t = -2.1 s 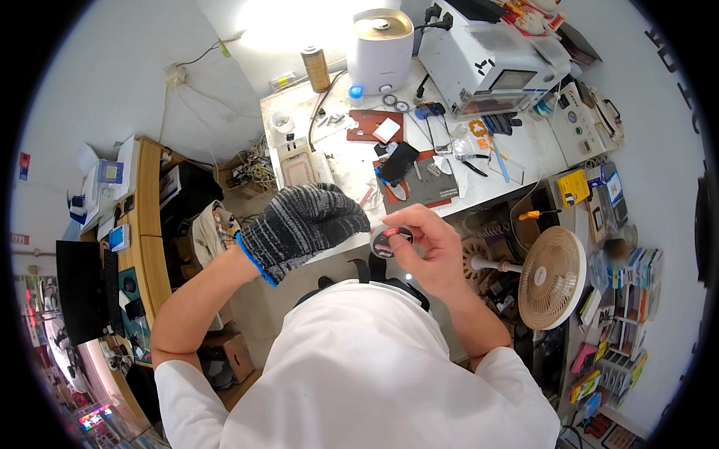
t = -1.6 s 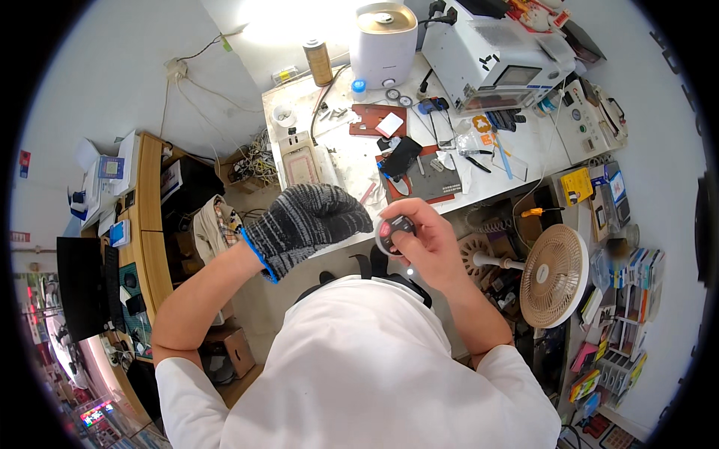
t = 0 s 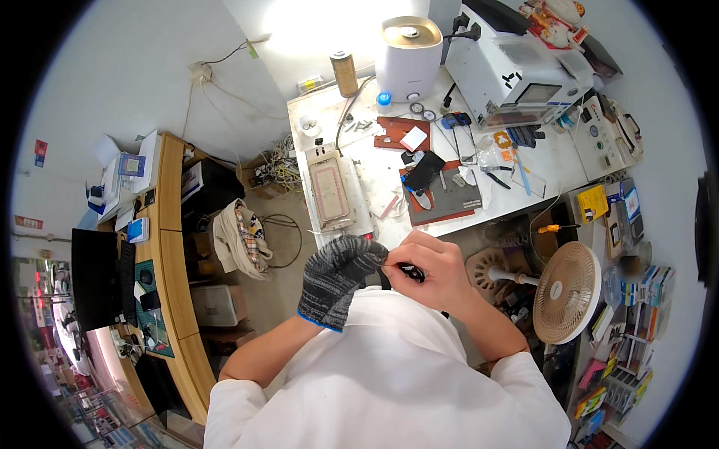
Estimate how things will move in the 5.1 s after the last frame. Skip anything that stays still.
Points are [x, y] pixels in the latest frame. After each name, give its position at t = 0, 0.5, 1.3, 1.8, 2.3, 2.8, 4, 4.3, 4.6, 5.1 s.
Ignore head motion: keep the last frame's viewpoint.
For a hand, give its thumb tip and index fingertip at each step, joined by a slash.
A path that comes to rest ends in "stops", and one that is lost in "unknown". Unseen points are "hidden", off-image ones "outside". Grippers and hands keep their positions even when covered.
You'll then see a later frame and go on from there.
small round wire spool with black and red label: [409, 272] [405, 270] [403, 261] [407, 257] [409, 257] [409, 252] [418, 254] [414, 252] [412, 231] [420, 200]
left hand: [372, 261]/[372, 247] [376, 265]/[377, 255] [382, 244]/[385, 240] [385, 242]/[390, 234] [384, 249]/[389, 240] [382, 253]/[386, 243] [382, 271]/[395, 257] [382, 279]/[400, 266] [380, 273]/[392, 261] [368, 274]/[367, 267]
right hand: [393, 268]/[396, 263] [391, 287]/[403, 255] [406, 269]/[394, 238] [426, 271]/[388, 241] [435, 263]/[390, 234] [430, 271]/[387, 235] [440, 277]/[395, 232] [443, 256]/[389, 234] [442, 229]/[394, 216] [443, 201]/[408, 187]

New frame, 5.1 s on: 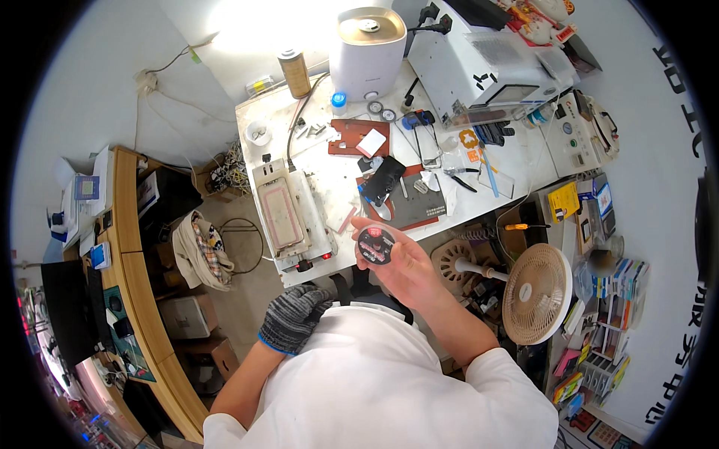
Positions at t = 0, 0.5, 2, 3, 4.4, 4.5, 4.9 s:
small round wire spool with black and red label: [375, 245] [376, 175] [350, 129] stops
left hand: [327, 304]/[326, 298] [295, 321]/[294, 317] [309, 353]/[299, 348] [287, 298]/[279, 287] [314, 323]/[318, 315] [325, 322]/[333, 317] [338, 306]/[356, 301]
right hand: [401, 243]/[362, 223] [391, 168]/[372, 170] [372, 264]/[358, 258] [339, 264]/[335, 239] [349, 267]/[350, 248] [340, 285]/[338, 273] [359, 286]/[358, 286]

